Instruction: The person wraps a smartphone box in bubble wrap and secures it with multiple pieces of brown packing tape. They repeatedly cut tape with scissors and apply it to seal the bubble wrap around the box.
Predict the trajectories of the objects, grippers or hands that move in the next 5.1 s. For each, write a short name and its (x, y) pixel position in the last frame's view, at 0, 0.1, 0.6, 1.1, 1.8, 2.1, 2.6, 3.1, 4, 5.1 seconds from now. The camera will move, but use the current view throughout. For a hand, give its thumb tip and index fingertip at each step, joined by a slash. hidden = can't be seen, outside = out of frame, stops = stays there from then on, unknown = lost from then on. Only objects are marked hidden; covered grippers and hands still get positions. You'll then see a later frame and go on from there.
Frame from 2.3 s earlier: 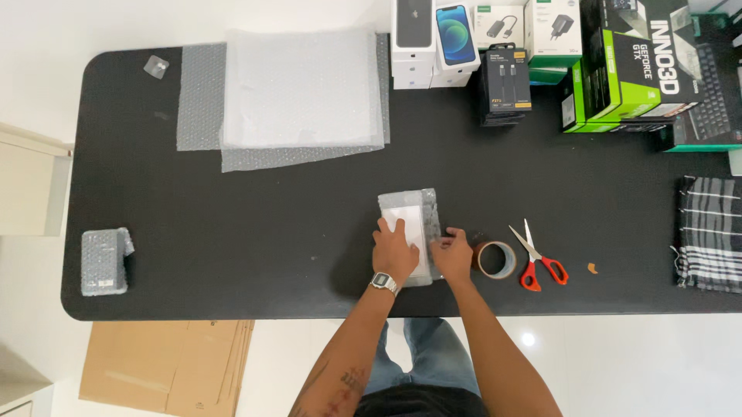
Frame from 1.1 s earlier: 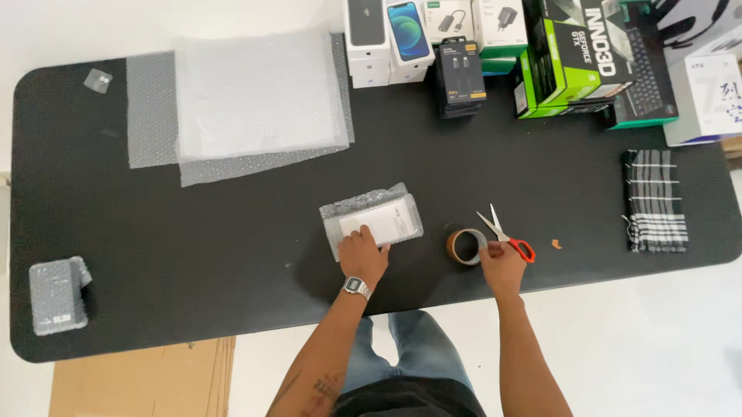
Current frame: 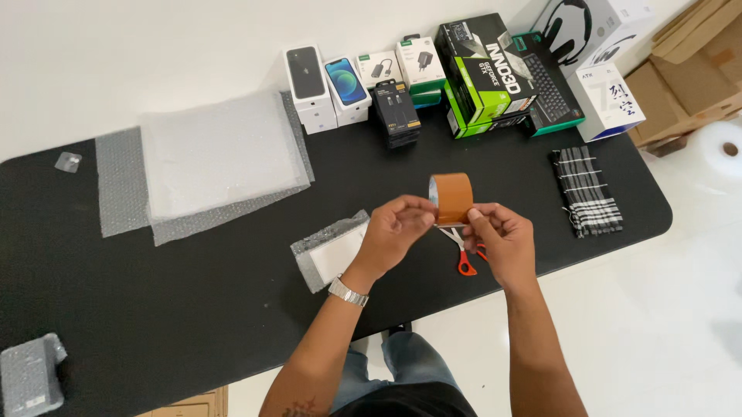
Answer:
roll of brown packing tape: (451, 199) (450, 199) (445, 199) (440, 201) (430, 221) (432, 222) (439, 238) (431, 250) (420, 262) (461, 269)
left hand: (434, 218)/(434, 204) (442, 233)/(440, 207) (439, 216)/(440, 203) (446, 235)/(453, 220) (449, 236)/(447, 216) (450, 236)/(442, 208) (462, 269)/(450, 219) (452, 272)/(440, 225) (442, 282)/(428, 236) (473, 291)/(479, 248)
right hand: (473, 214)/(468, 210) (474, 209)/(466, 206) (469, 204)/(464, 202) (452, 223)/(450, 216) (454, 216)/(456, 222) (458, 214)/(456, 222) (458, 220)/(460, 225) (449, 225)/(451, 230) (446, 249)/(436, 210) (479, 241)/(475, 214)

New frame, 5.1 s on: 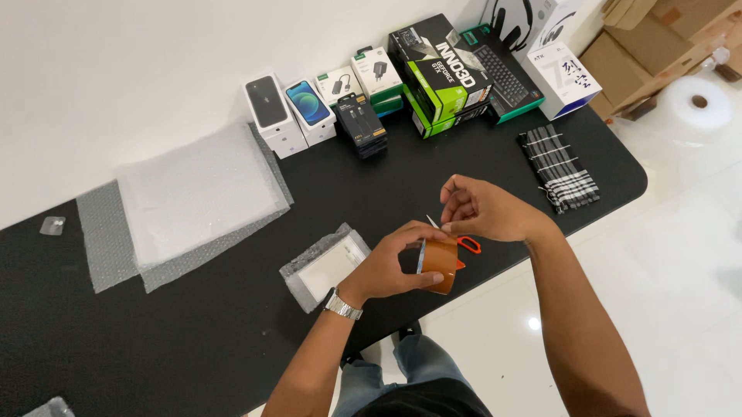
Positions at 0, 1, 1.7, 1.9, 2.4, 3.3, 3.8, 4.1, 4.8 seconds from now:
roll of brown packing tape: (437, 264) (401, 250) (389, 258) (390, 262) (386, 268) (393, 270) stops
red-handled scissors: (451, 242) (448, 250) (473, 250) (468, 247) (462, 246) (467, 247) (470, 246) (470, 245) (464, 248)
left hand: (445, 283)/(448, 241) (411, 267)/(401, 224) (396, 273)/(393, 230) (399, 278)/(396, 231) (396, 283)/(393, 234) (403, 288)/(401, 236) stops
right hand: (449, 233)/(441, 208) (458, 271)/(466, 250) (490, 280)/(478, 267) (483, 276)/(485, 262) (478, 277)/(482, 262) (479, 277)/(498, 262) (483, 276)/(508, 257) (483, 281)/(504, 259) (479, 285)/(498, 260)

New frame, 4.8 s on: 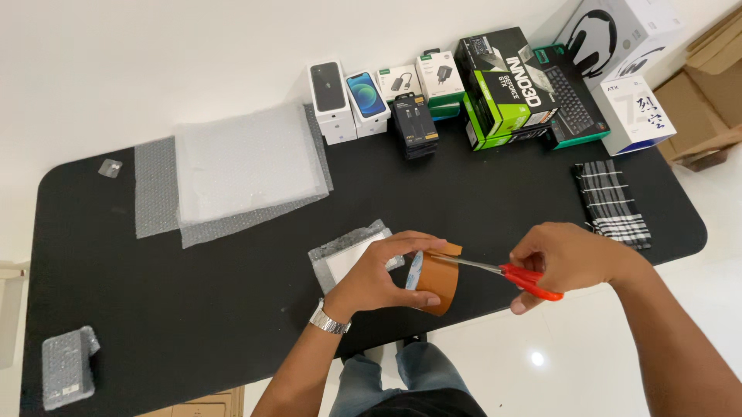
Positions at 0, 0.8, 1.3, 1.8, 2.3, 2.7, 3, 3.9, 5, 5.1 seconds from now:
roll of brown packing tape: (434, 281) (427, 284) (428, 281) (472, 284) (487, 288) (460, 277) (453, 263) (451, 252) stops
red-handled scissors: (504, 271) (499, 263) (495, 253) stops
short strip of brown tape: (446, 248) (440, 234) (440, 231) (489, 242) (508, 253) (518, 246) (515, 245) (391, 211) (358, 229) (366, 225)
left hand: (438, 301)/(446, 247) (434, 301)/(439, 234) (437, 305)/(439, 229) (480, 310)/(492, 242) (499, 310)/(514, 250) (472, 294)/(486, 238) (468, 271)/(483, 241) (371, 257)/(362, 244) (373, 271)/(353, 258) (373, 269)/(350, 264)
right hand: (512, 312)/(536, 290) (503, 300)/(524, 283) (492, 277)/(512, 267) (507, 231)/(497, 239) (510, 251)/(506, 251) (530, 248)/(528, 248) (529, 244)/(523, 248) (388, 239)/(399, 211) (365, 246)/(366, 232) (366, 245)/(371, 223)

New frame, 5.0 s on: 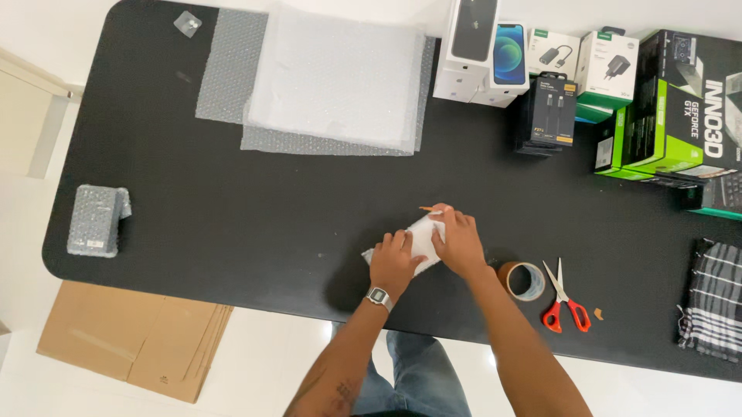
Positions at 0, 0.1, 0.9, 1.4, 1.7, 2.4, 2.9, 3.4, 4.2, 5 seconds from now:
smartphone box in bubble wrap: (412, 246) (416, 241) (431, 248) (432, 246) (433, 246) (453, 247) (455, 246) (459, 248) (449, 247) (437, 248)
short strip of brown tape: (430, 210) (442, 210) (449, 235) (453, 233) (456, 233) (474, 234) (477, 237) (475, 240) (484, 243) (453, 242)
left hand: (425, 258)/(408, 235) (427, 255)/(403, 239) (421, 263)/(412, 231) (422, 268)/(414, 228) (424, 269)/(420, 223) (440, 247)/(462, 220) (460, 261)/(450, 230) (427, 244)/(428, 243) (382, 236)/(383, 235) (355, 241)/(358, 241)
right hand: (430, 231)/(438, 217) (433, 231)/(448, 210) (438, 253)/(455, 232) (443, 246)/(462, 233) (443, 246)/(464, 233) (466, 237)/(480, 235) (464, 241)/(483, 237) (450, 241)/(482, 241) (457, 247)/(489, 247) (412, 255)/(453, 244)

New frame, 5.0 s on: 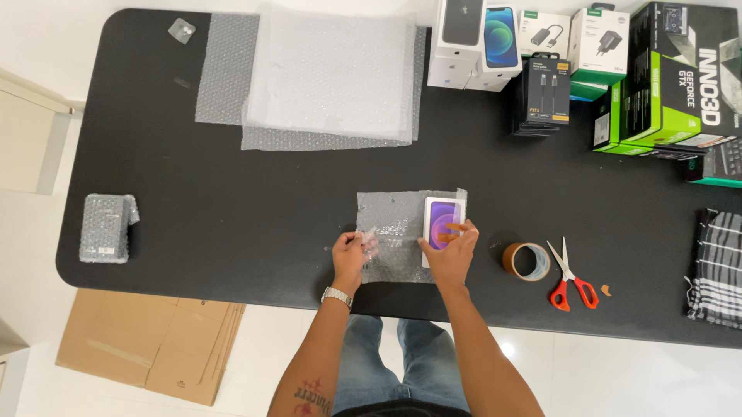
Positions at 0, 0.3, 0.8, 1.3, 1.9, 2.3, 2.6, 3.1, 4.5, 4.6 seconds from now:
smartphone box in bubble wrap: (442, 233) (442, 233) (439, 232) (440, 233) (442, 234) (435, 232) (428, 229) (424, 228) (415, 232) (412, 232)
short strip of brown tape: (457, 227) (456, 227) (467, 234) (471, 232) (471, 230) (458, 228) (438, 224) (431, 225) (426, 217) (422, 217)
left hand: (361, 232)/(363, 232) (382, 227)/(384, 229) (359, 236)/(344, 224) (417, 247)/(421, 223) (422, 268)/(423, 232) (421, 273)/(418, 230) (408, 274)/(413, 229) (415, 276)/(414, 229) (402, 264)/(407, 225) (398, 263)/(396, 226)
right hand: (418, 243)/(457, 229) (417, 240)/(458, 227) (431, 238)/(471, 234) (450, 238)/(477, 233) (444, 241)/(477, 230) (434, 239)/(466, 226) (422, 239)/(446, 223) (411, 239)/(437, 226) (407, 237)/(435, 219) (400, 238)/(429, 219)

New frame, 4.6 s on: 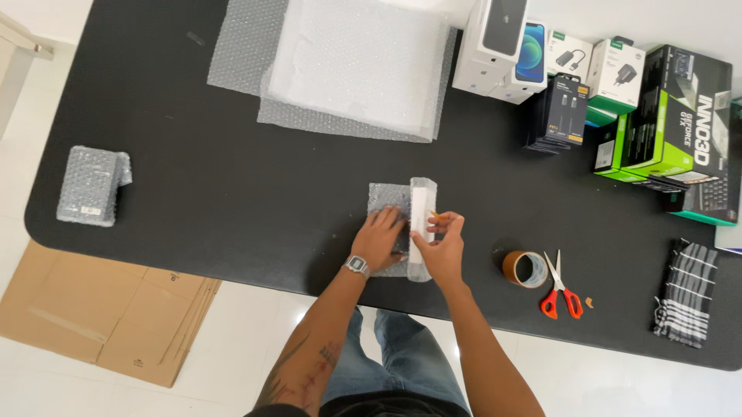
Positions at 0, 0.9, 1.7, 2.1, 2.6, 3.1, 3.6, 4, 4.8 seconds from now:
smartphone box in bubble wrap: (421, 229) (405, 231) (405, 228) (404, 228) (406, 230) (415, 225) (418, 235) stops
short strip of brown tape: (436, 215) (429, 222) (433, 221) (433, 222) (434, 228) (439, 233) (406, 228) (399, 225) (402, 231)
left hand: (401, 259)/(404, 222) (381, 229)/(386, 226) (378, 233)/(392, 222) (382, 246)/(382, 210) (408, 249)/(387, 228) (400, 234)/(401, 211) (410, 244)/(398, 234) (410, 244)/(388, 229) (410, 247)/(401, 227)
right hand: (412, 234)/(442, 218) (406, 243)/(433, 226) (412, 239)/(436, 224) (415, 238)/(437, 225) (422, 238)/(440, 231) (429, 240)/(446, 235) (408, 231)/(412, 227) (398, 229)/(402, 228) (400, 232)/(403, 232)

